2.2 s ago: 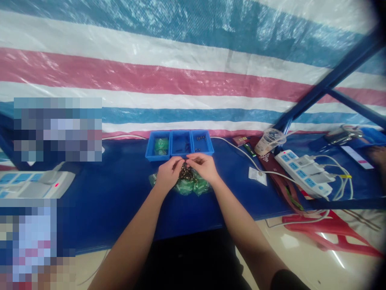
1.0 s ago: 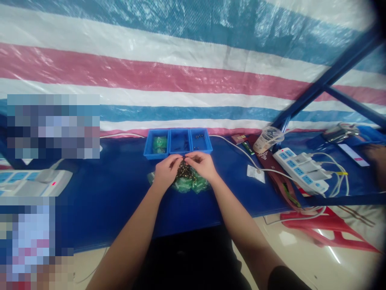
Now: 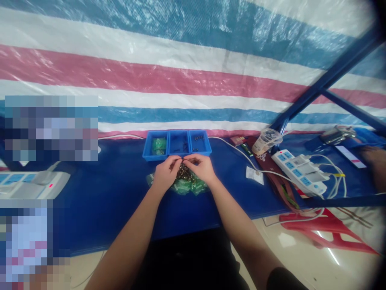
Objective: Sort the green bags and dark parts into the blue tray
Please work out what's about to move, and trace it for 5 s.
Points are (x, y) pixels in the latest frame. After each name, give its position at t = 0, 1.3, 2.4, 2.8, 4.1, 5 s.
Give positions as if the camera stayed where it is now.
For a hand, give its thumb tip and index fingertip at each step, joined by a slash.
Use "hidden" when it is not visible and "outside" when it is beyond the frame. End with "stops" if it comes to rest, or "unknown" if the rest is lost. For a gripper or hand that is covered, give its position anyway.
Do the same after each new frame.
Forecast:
left hand: (180, 162)/(180, 159) (172, 157)/(170, 155) (182, 164)/(184, 160) stops
right hand: (185, 162)/(184, 160) (200, 159)/(200, 160) (189, 162)/(187, 159) (187, 162)/(185, 162) (186, 162)/(185, 159) (184, 165)/(183, 160)

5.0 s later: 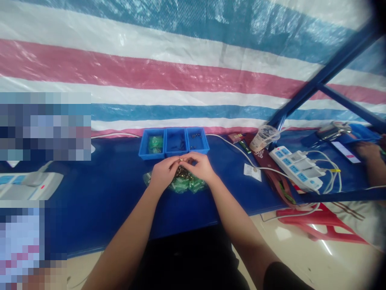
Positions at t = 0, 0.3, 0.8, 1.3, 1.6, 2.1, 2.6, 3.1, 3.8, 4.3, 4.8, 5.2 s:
small dark metal part: hidden hidden hidden hidden hidden hidden hidden (192, 159) (182, 160) stops
right hand: (181, 164)/(180, 159) (182, 163)/(181, 159) (183, 162)/(182, 158) (183, 162)/(181, 159) (183, 162)/(181, 158) (182, 163)/(180, 158) (197, 148)/(197, 141) (192, 160)/(193, 159) (182, 159)/(183, 160) stops

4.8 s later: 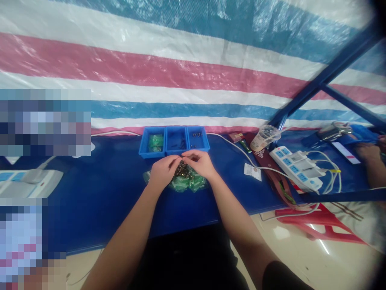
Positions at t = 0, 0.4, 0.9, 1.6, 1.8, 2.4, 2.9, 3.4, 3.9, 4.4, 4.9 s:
left hand: (179, 161)/(181, 159) (178, 160)/(179, 158) (178, 159)/(179, 157) (179, 160)/(179, 159) (180, 161)/(180, 157) (179, 161)/(179, 158) (179, 161)/(179, 158) (179, 161)/(179, 160) (178, 160)/(178, 160) (179, 161)/(179, 159) (168, 153)/(167, 151)
right hand: (183, 160)/(182, 156) (183, 160)/(183, 156) (184, 159)/(184, 156) (183, 160)/(183, 157) (183, 160)/(183, 156) (183, 160)/(182, 158) (183, 160)/(182, 157) (184, 159)/(183, 157) (183, 159)/(182, 157) (183, 159)/(183, 157) (189, 163)/(187, 163)

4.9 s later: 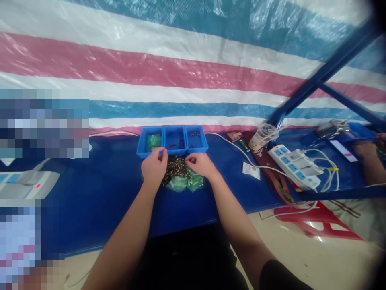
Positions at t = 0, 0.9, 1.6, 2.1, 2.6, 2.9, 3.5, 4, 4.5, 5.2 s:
small green plastic bag: hidden (192, 160) (182, 155) (179, 156) stops
left hand: (166, 153)/(165, 151) (172, 157)/(173, 154) (175, 159)/(176, 156) (173, 157)/(173, 156) (172, 156)/(172, 153) (173, 157)/(172, 152) (173, 156)/(170, 151) (171, 155)/(171, 153) stops
right hand: (187, 162)/(185, 163) (192, 153)/(192, 149) (188, 150)/(187, 148) (186, 151)/(186, 153) (187, 150)/(186, 154) (183, 155)/(188, 154) (184, 153)/(185, 153) stops

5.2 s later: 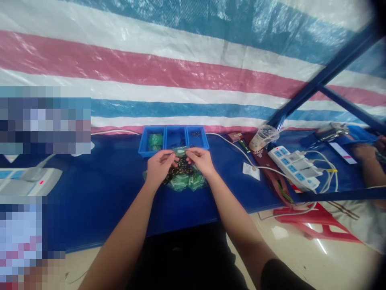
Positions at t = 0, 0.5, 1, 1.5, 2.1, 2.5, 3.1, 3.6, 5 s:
small green plastic bag: (180, 153) (181, 154) (172, 147) (155, 143) stops
small dark metal part: hidden hidden hidden hidden (188, 158) (187, 158) (181, 158) stops
left hand: (175, 155)/(174, 153) (176, 157)/(174, 153) (166, 150)/(164, 148) (153, 151)/(155, 148) (165, 154)/(168, 150) (171, 156)/(173, 153) (178, 161)/(180, 158) stops
right hand: (187, 152)/(186, 151) (187, 152)/(188, 151) (188, 150)/(187, 149) (190, 152)/(188, 152) (190, 161)/(186, 158) (189, 160)/(188, 158) (185, 160)/(182, 158) (181, 160)/(179, 156) (180, 160)/(180, 156)

